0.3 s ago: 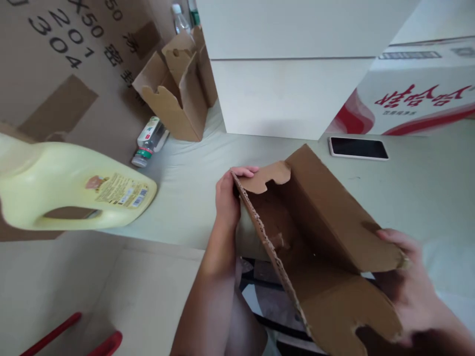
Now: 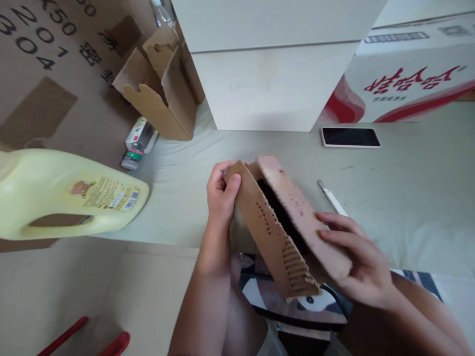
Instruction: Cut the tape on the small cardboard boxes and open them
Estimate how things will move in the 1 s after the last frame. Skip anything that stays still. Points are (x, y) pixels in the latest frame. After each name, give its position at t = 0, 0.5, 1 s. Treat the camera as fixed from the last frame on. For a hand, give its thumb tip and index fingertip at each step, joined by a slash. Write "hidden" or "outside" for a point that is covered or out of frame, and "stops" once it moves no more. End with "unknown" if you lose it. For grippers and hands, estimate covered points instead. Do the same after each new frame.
small brown cardboard box with torn flaps: (286, 225) (266, 212) (297, 184)
left hand: (236, 173)/(238, 166) (205, 165)/(223, 166) (264, 190)/(260, 205)

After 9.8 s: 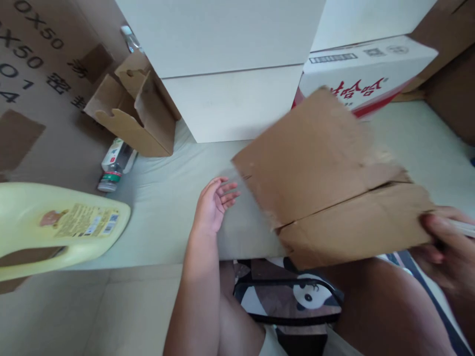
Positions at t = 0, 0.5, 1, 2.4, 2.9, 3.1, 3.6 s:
small brown cardboard box with tabbed flaps: (135, 114) (135, 114) (135, 114) (277, 194) (292, 204) (287, 199) (263, 177)
white utility knife: hidden hidden (389, 137) (320, 206) (358, 212) (348, 209) (334, 204)
left hand: (222, 181)/(224, 181) (235, 176)/(237, 180) (212, 179)/(217, 183) (164, 203)/(200, 191) (240, 175)/(244, 163) (232, 175)/(239, 169) (205, 172)/(208, 166)

